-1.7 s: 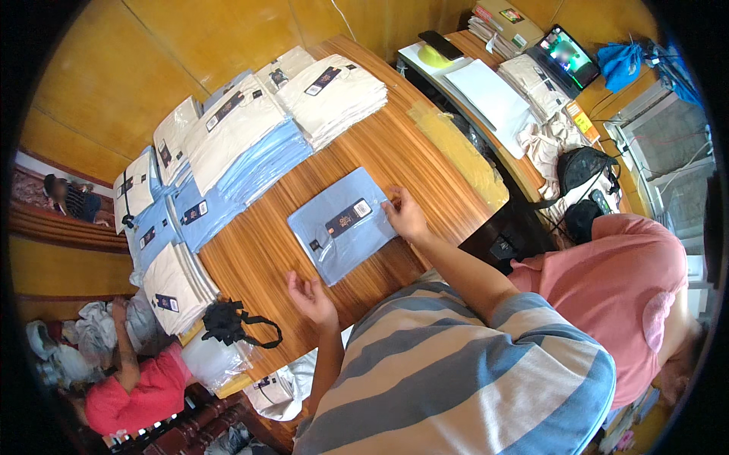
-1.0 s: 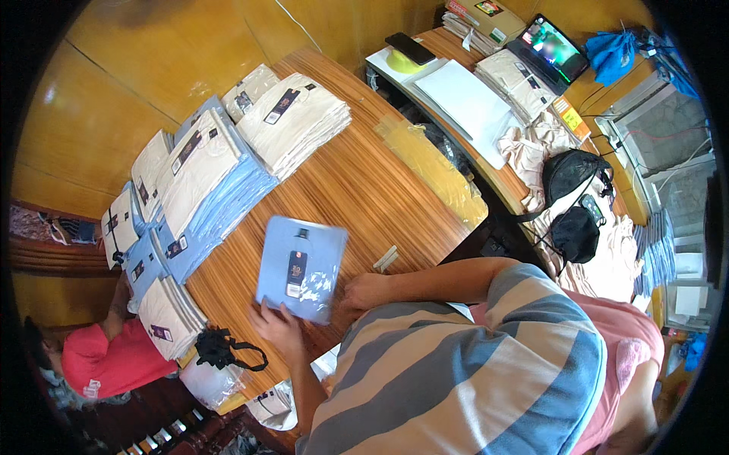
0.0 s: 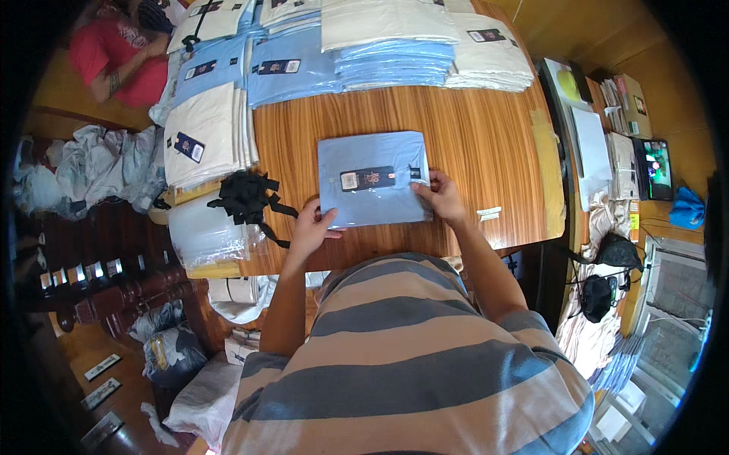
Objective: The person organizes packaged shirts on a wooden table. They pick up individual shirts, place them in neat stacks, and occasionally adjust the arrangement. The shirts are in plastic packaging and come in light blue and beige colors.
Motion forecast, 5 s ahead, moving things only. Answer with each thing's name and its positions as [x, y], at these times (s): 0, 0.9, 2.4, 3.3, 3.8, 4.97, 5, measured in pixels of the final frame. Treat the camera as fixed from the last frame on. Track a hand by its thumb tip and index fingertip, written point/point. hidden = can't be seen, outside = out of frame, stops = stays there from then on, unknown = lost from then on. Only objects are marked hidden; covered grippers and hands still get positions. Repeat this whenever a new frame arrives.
light blue packaged shirt: [374, 179] [378, 182] [369, 189] [433, 142] outside [392, 9] [393, 8]
left hand: [334, 209]/[333, 202] [341, 211]/[337, 206] [319, 204]/[319, 209] [376, 184]/[373, 159] [346, 16]/[321, 9] [345, 20]/[319, 22] [345, 19]/[319, 21]
right hand: [415, 185]/[418, 178] [411, 182]/[418, 175] [401, 197]/[412, 188] [452, 226]/[444, 212] outside [435, 11]/[439, 15] [435, 11]/[439, 15]

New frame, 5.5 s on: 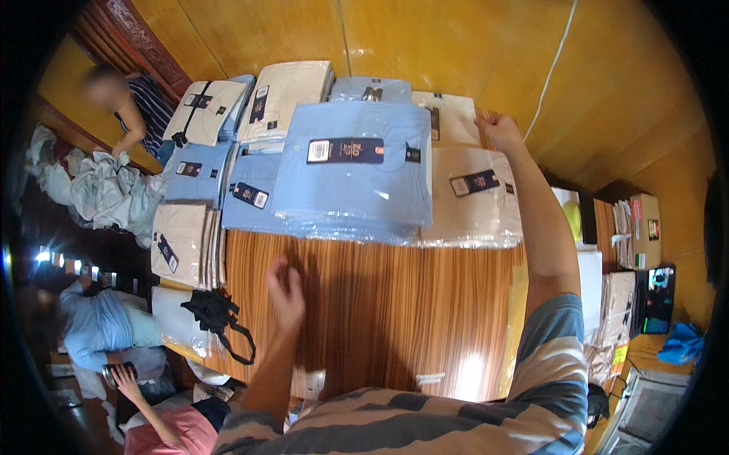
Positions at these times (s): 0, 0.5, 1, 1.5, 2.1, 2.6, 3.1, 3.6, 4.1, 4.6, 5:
light blue packaged shirt: [371, 91] [361, 95] [363, 93] [365, 77] [452, 68] [532, 175] [395, 346] [392, 338] [436, 360] [449, 347] [346, 324]
light blue packaged shirt: hidden hidden hidden hidden hidden hidden hidden hidden [404, 359] [421, 374] [442, 358]
beige packaged shirt: hidden hidden hidden hidden hidden hidden [343, 364] [349, 366] [307, 339] [295, 346] [295, 346]
left hand: [294, 274]/[279, 259] [320, 307]/[305, 283] [328, 298]/[313, 279] [327, 302]/[311, 281] [328, 306]/[310, 282] [329, 302]/[312, 277] [318, 293]/[317, 278] [334, 358]/[321, 331] [265, 334]/[259, 321] [403, 393]/[410, 371] [408, 395]/[412, 377]
right hand: [476, 122]/[486, 132] [384, 101]/[396, 114] [380, 105]/[384, 110] [391, 77]/[395, 77] [480, 65]/[493, 49] [569, 200]/[597, 182] [428, 335]/[435, 320] [421, 343]/[434, 330] [462, 364]/[469, 351] [497, 333]/[497, 328] [369, 306]/[361, 275]

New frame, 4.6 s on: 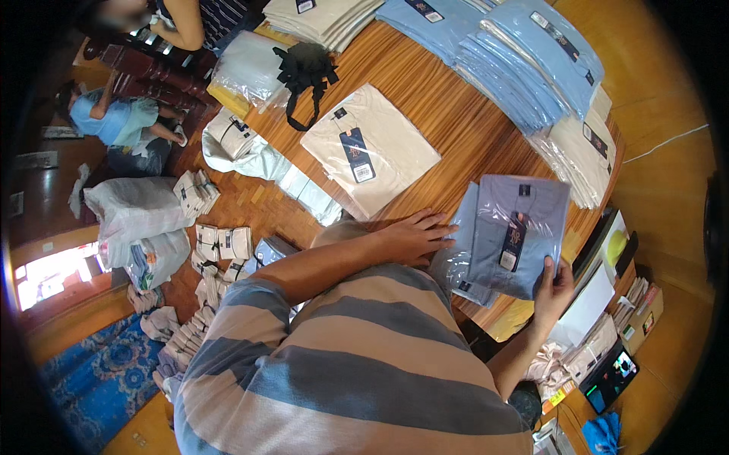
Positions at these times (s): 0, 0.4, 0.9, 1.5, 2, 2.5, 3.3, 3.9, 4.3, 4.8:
light blue packaged shirt: [518, 235] [457, 143] [473, 132] [475, 135] [474, 132] [471, 130] [469, 132] hidden hidden hidden
light blue packaged shirt: [461, 253] [487, 251] [476, 247] [479, 241] [482, 250] [458, 233] [460, 258] [471, 127] stops
left hand: [427, 263]/[451, 244] [428, 268]/[446, 253] [348, 192]/[342, 169] [443, 177]/[459, 149] [448, 183]/[467, 149] [451, 186]/[466, 152] [408, 253]/[396, 237] [430, 132]/[419, 101] [331, 111]/[321, 97] [316, 133]/[313, 117]
right hand: [549, 260]/[547, 259] [481, 151]/[495, 121] [498, 153]/[520, 140] [506, 284]/[506, 291] [460, 297]/[462, 304] [436, 253]/[450, 257] [500, 280]/[507, 280] [492, 169]/[503, 168] [454, 215]/[455, 211] [371, 205]/[383, 206]

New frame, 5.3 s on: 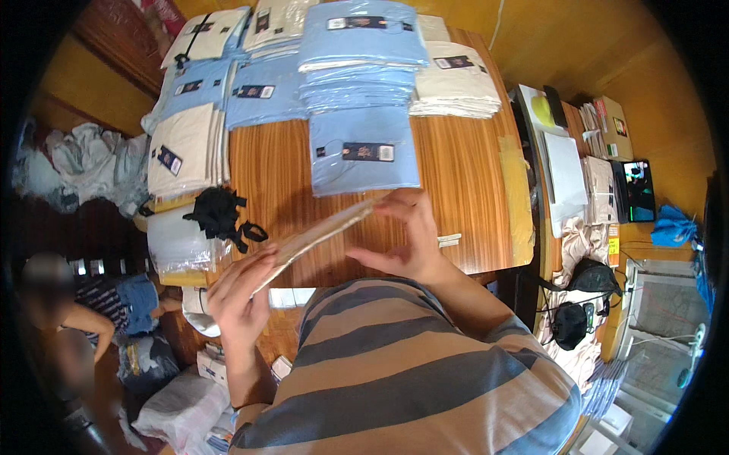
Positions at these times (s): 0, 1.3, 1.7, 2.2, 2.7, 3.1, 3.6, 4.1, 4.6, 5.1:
beige packaged shirt: [319, 237] [379, 222] [369, 226] [480, 185] [447, 73] [442, 73] [450, 69] stops
beige packaged shirt: [453, 74] [446, 70] [445, 58] [492, 192] hidden hidden hidden hidden hidden hidden
beige packaged shirt: [277, 20] [277, 20] [277, 20] [277, 20] [277, 20] [277, 20] [277, 20] [277, 20] [276, 18] [268, 7]
left hand: [265, 269]/[269, 260] [352, 259]/[341, 244] [342, 265]/[331, 251] [468, 196]/[480, 166] [413, 248]/[411, 231] [364, 265]/[357, 251] [336, 213]/[326, 205] [272, 152]/[276, 148] [267, 31]/[276, 37] [268, 10]/[251, 16]
right hand: [356, 247]/[378, 207] [456, 95]/[451, 70] [467, 62]/[462, 55] [486, 194]/[475, 162] [479, 71]/[481, 67] [483, 68]/[498, 70] [422, 170]/[424, 166] [370, 213]/[380, 215] [342, 231]/[352, 231] [347, 233]/[355, 231]

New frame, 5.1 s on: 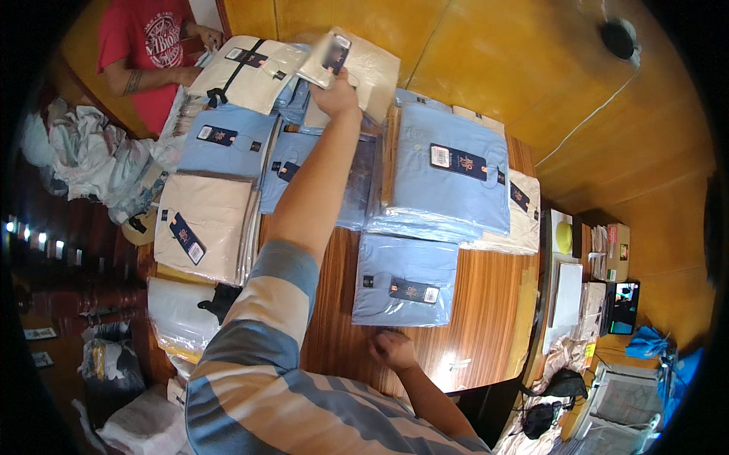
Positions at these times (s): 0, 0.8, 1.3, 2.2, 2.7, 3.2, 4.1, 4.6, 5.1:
beige packaged shirt: [349, 66] [313, 375] [376, 366] [380, 391] [405, 400] [416, 275] [412, 372] hidden hidden
beige packaged shirt: hidden [364, 381] [371, 383] [386, 385] [386, 385] [386, 385] [361, 419] [416, 276] [412, 284]
light blue packaged shirt: hidden [408, 379] [436, 383] [451, 418] stops
left hand: [345, 68]/[321, 64] [288, 343]/[278, 320] [332, 358]/[309, 342] [341, 392]/[331, 392] [366, 412]/[369, 394] [360, 289]/[340, 260] [343, 413]/[359, 410] [369, 287]/[343, 255] [335, 309]/[314, 290]
right hand: [371, 344]/[380, 345] [443, 337]/[388, 329] [406, 347]/[397, 335] [409, 380]/[412, 363] [443, 381]/[468, 364] [441, 286]/[449, 274] [363, 407]/[370, 399] [446, 272]/[457, 269] [456, 308]/[461, 300]

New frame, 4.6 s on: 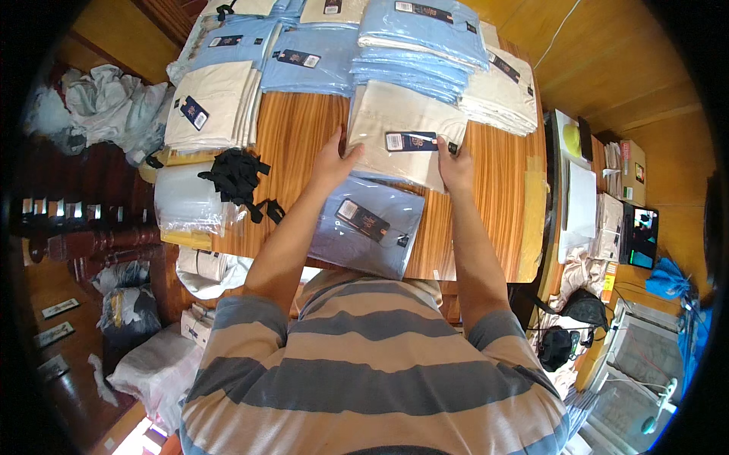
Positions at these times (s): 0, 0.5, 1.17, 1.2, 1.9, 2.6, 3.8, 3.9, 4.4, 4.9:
light blue packaged shirt: [367, 225] [367, 225] [332, 260] [335, 262] [315, 233] [401, 135] stops
left hand: [360, 149]/[336, 124] [327, 173]/[308, 159] [318, 248]/[325, 232] [322, 240]/[329, 224] [272, 256]/[268, 251] [361, 122]/[347, 117] [342, 221]/[339, 211] [341, 241]/[339, 233] [310, 306]/[312, 304] [337, 309]/[335, 298]
right hand: [439, 137]/[453, 142] [454, 177]/[461, 175] [346, 272]/[350, 258] [355, 266]/[361, 254] [340, 219]/[355, 209] [430, 151]/[446, 140] [410, 313]/[408, 307] [418, 317]/[417, 314] [439, 293]/[439, 302] [457, 295]/[459, 292]

